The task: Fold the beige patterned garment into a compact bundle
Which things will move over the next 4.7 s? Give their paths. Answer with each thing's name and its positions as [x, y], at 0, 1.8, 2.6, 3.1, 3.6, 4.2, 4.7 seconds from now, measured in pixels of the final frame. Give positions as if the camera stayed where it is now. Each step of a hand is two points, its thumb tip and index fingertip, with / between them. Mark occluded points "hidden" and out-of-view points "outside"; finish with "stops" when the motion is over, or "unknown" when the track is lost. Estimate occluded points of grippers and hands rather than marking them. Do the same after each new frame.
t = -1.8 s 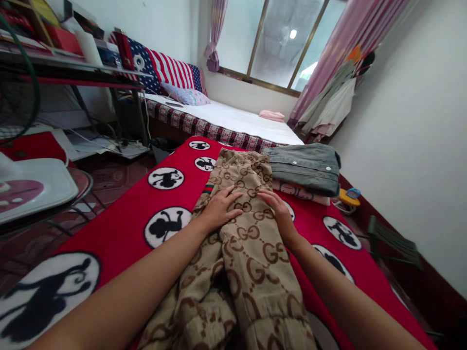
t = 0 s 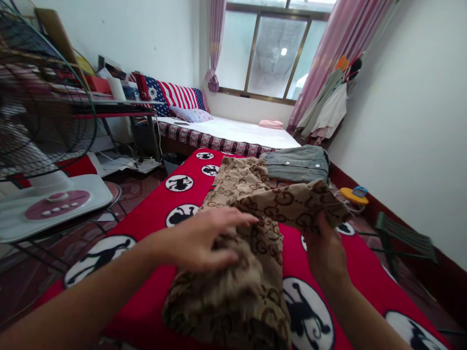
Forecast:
beige patterned garment: [237, 231] [244, 172] [233, 210] [233, 210] [232, 205] [229, 210] [230, 209]
left hand: [229, 259]/[245, 236] [226, 172]/[221, 172] [240, 190]/[242, 176] [231, 178]/[229, 172] [213, 169]/[213, 170] [212, 173]/[207, 174] [214, 173]/[211, 173]

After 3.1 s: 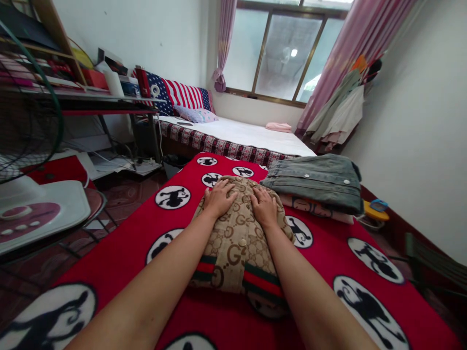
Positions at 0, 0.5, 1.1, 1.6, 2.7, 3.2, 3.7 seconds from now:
beige patterned garment: [237, 233] [237, 230] [233, 233] [233, 232] [232, 234] [234, 234] [249, 211]
left hand: [236, 193]/[235, 185] [214, 182]/[214, 182] [213, 186]/[207, 186] [215, 186]/[212, 185] [215, 187]/[212, 188] [216, 187]/[211, 187] [207, 178]/[218, 188]
right hand: [252, 195]/[253, 189] [267, 193]/[270, 188] [258, 193]/[269, 196] [256, 200]/[266, 199] [257, 199]/[267, 197] [254, 200]/[257, 196] [275, 165]/[274, 163]

